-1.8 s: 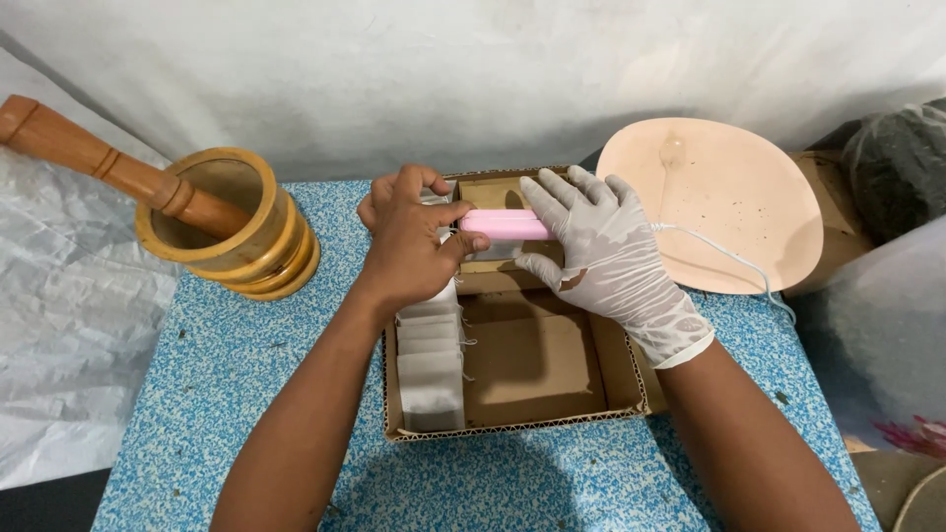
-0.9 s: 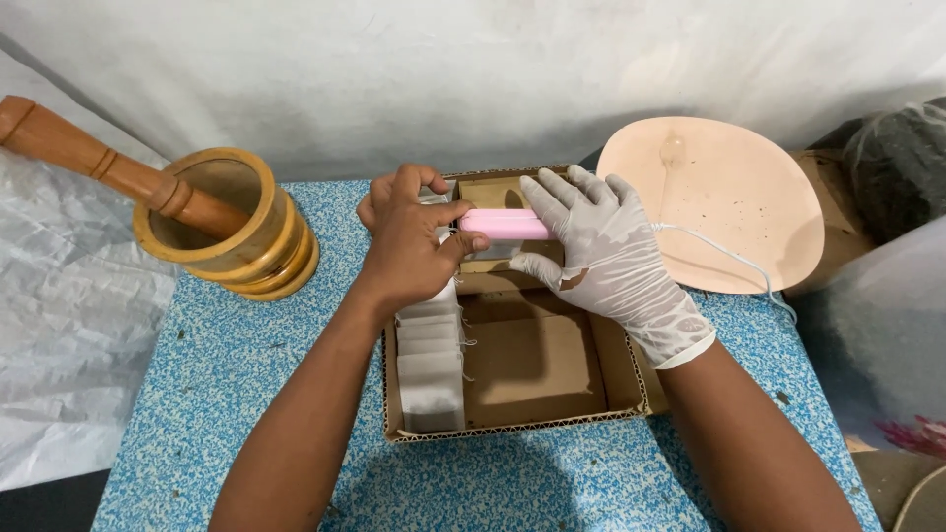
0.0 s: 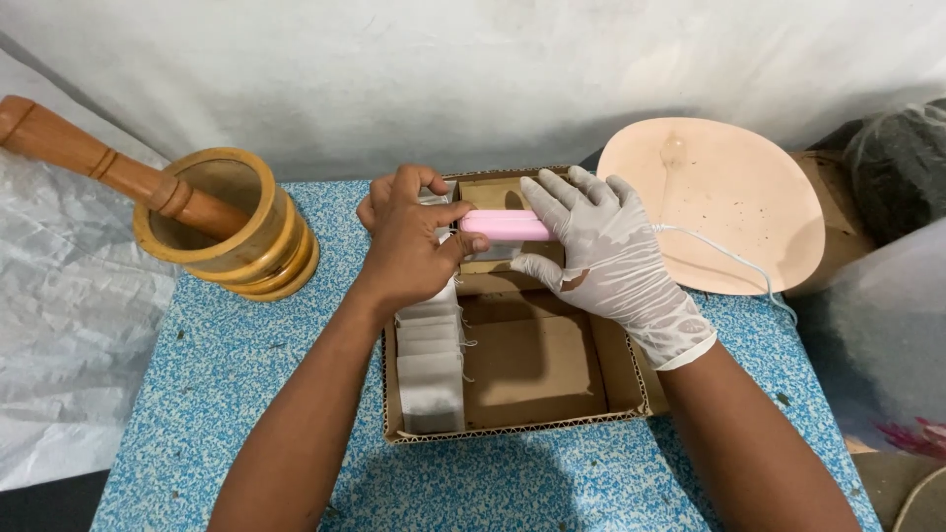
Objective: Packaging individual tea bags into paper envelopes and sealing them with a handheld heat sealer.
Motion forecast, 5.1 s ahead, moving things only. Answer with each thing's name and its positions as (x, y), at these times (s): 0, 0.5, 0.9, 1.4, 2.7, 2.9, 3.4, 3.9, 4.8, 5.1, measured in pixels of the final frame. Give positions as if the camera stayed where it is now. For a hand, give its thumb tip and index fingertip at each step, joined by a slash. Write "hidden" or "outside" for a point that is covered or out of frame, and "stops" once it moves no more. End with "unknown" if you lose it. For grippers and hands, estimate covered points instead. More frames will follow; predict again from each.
pink hair straightener (heat sealer): (535, 226) (535, 226) (534, 225) (540, 225) (841, 394) (831, 408) (844, 396) (807, 412) stops
brown paper envelope: hidden hidden hidden hidden (666, 385) (666, 385) (666, 385) (659, 382) (735, 272) (554, 239)
left hand: (490, 240)/(475, 217) (490, 241)/(474, 217) (489, 240)/(474, 219) (493, 246)/(479, 198) (765, 344)/(798, 313) (777, 342)/(802, 325) (698, 359)/(708, 341) (710, 329)/(709, 336) (701, 243)/(707, 228) (503, 260)/(495, 210)
right hand: (516, 264)/(520, 179) (514, 264)/(518, 180) (517, 265)/(519, 180) (526, 251)/(533, 192) (804, 413)/(865, 353) (787, 421)/(851, 363) (768, 409)/(800, 372) (709, 398)/(724, 337) (731, 315)/(766, 277) (592, 250)/(617, 191)

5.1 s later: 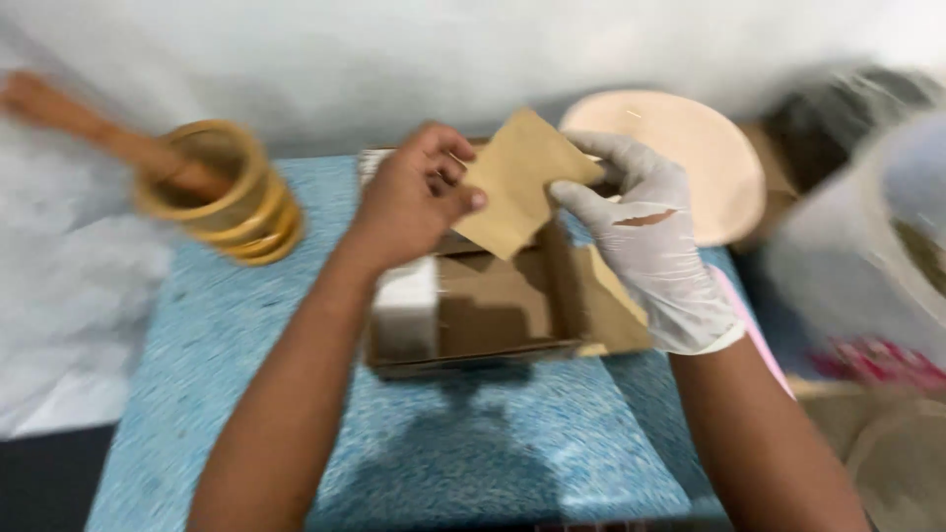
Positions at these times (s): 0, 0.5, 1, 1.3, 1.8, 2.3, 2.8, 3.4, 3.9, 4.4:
brown paper envelope: (520, 182) (472, 194) (475, 150) (475, 155) (465, 166) (462, 174) (460, 179) (460, 184) (459, 178) (455, 174)
left hand: (476, 200)/(469, 155) (449, 198)/(442, 129) (454, 151)/(429, 117) (461, 174)/(390, 83) (474, 218)/(450, 128) (482, 206)/(487, 150) (476, 210)/(480, 157) (483, 213)/(470, 170) (476, 199)/(462, 151) (467, 200)/(456, 146)
right hand: (547, 183)/(569, 135) (498, 177)/(495, 115) (497, 162)/(513, 111) (508, 137)/(532, 92) (493, 165)/(511, 114) (479, 177)/(494, 135) (478, 179)/(489, 141) (465, 191)/(482, 153) (476, 181)/(477, 125) (474, 199)/(466, 128)

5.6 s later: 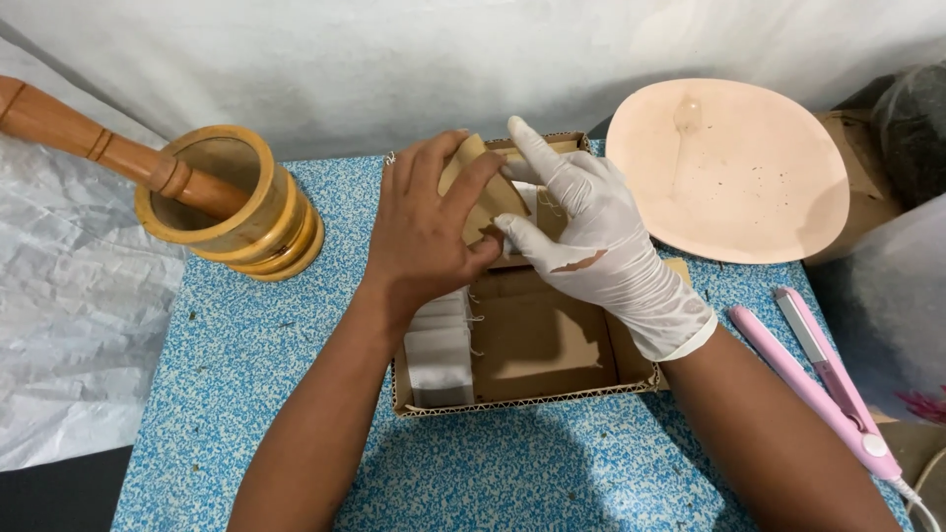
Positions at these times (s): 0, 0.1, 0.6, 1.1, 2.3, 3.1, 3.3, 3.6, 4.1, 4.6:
brown paper envelope: (485, 197) (486, 197) (482, 204) (490, 214) (487, 205) (491, 196) (492, 193) (493, 193) (501, 176) (509, 184)
left hand: (494, 228)/(496, 157) (493, 229)/(496, 158) (500, 237)/(489, 161) (499, 255)/(513, 159) (524, 256)/(489, 137) (517, 254)/(485, 132) (520, 247)/(484, 132) (515, 251)/(477, 132) (502, 241)/(472, 136) (524, 255)/(476, 129)
right hand: (502, 219)/(517, 123) (504, 220)/(520, 123) (507, 226)/(472, 166) (522, 193)/(488, 164) (536, 211)/(522, 134) (522, 206)/(534, 114) (515, 203)/(539, 112) (521, 202)/(533, 127) (542, 174)/(571, 96) (541, 183)/(562, 105)

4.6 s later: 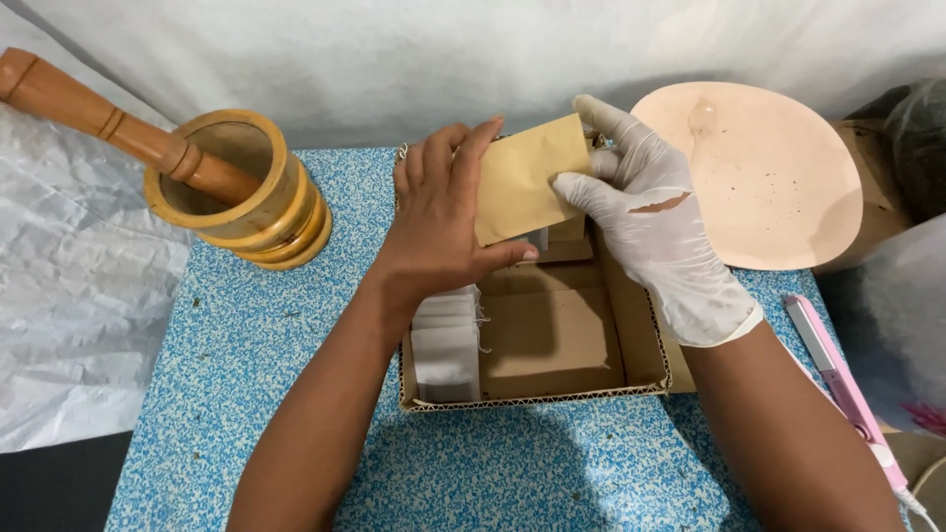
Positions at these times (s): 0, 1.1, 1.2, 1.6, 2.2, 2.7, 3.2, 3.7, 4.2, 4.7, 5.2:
brown paper envelope: (528, 180) (511, 192) (511, 193) (504, 193) (502, 194) (496, 177) (488, 177) (481, 174) (483, 198) (492, 210) (511, 213)
filled white tea bag: (535, 239) (535, 239) (535, 239) (535, 239) (535, 239) (535, 239) (535, 239) (528, 229) (535, 195) (553, 194) (577, 141)
left hand: (541, 253)/(497, 124) (516, 252)/(509, 139) (520, 252)/(510, 139) (539, 248)/(509, 131) (522, 241)/(506, 143) (530, 225)/(483, 132) (527, 232)/(465, 131) (525, 226)/(459, 126) (543, 258)/(462, 137) (537, 281)/(491, 151) (541, 283)/(505, 167)
right hand: (561, 180)/(585, 102) (560, 192)/(595, 65) (561, 193)/(606, 58) (547, 204)/(592, 70) (542, 210)/(584, 81) (562, 183)/(564, 117) (555, 194)/(551, 173) (548, 196)/(550, 192) (556, 168)/(545, 178) (565, 197)/(556, 139) (594, 156)/(609, 116)

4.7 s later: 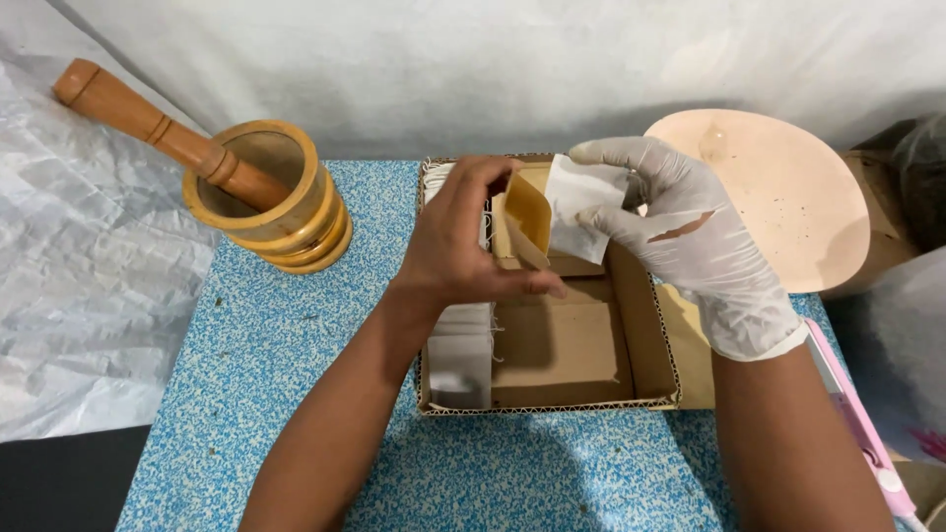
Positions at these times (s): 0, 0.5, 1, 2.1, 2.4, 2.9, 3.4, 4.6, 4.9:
filled white tea bag: (582, 208) (611, 161) (582, 181) (562, 175) (559, 175) (551, 186) (546, 193) (548, 211) (553, 208)
left hand: (559, 291)/(519, 167) (564, 293)/(529, 182) (565, 297)/(536, 185) (566, 279)/(530, 178) stops
right hand: (587, 213)/(580, 158) (618, 175)/(633, 139) (580, 204)/(593, 156) (559, 223)/(573, 159) (558, 219)/(565, 160) (551, 230)/(551, 175) (547, 213)/(537, 166) (542, 248)/(547, 153) (542, 242)/(553, 137)

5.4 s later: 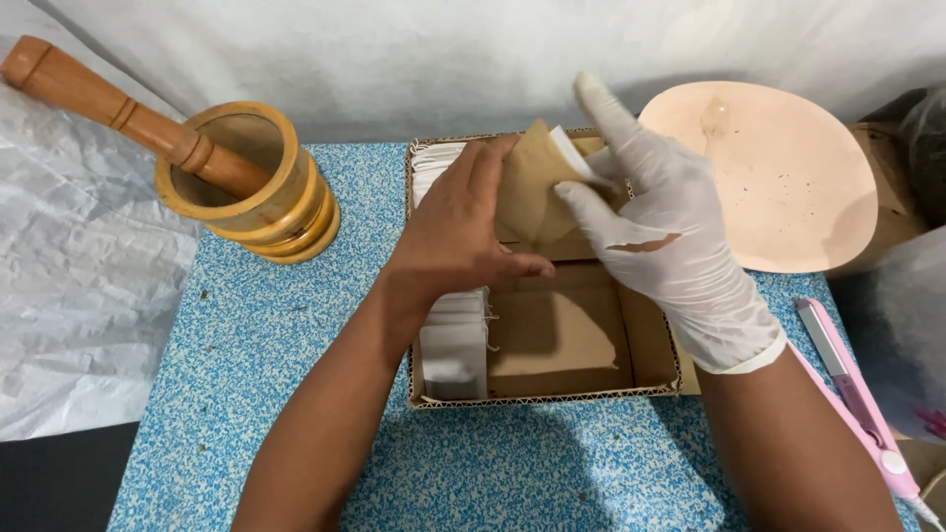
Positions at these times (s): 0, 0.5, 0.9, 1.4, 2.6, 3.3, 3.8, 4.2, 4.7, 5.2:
left hand: (559, 277)/(519, 137) (535, 251)/(518, 130) (526, 240)/(519, 144) (527, 241)/(520, 143) (520, 226)/(511, 141) (522, 241)/(519, 140) (520, 234)/(509, 151) (525, 243)/(505, 156) (540, 256)/(508, 131) (553, 249)/(511, 114)
right hand: (570, 185)/(591, 84) (572, 182)/(598, 75) (574, 199)/(608, 62) (560, 196)/(595, 67) (558, 191)/(600, 64) (557, 191)/(601, 70) (545, 210)/(591, 71) (549, 210)/(601, 60) (544, 218)/(558, 97) (552, 211)/(561, 104)

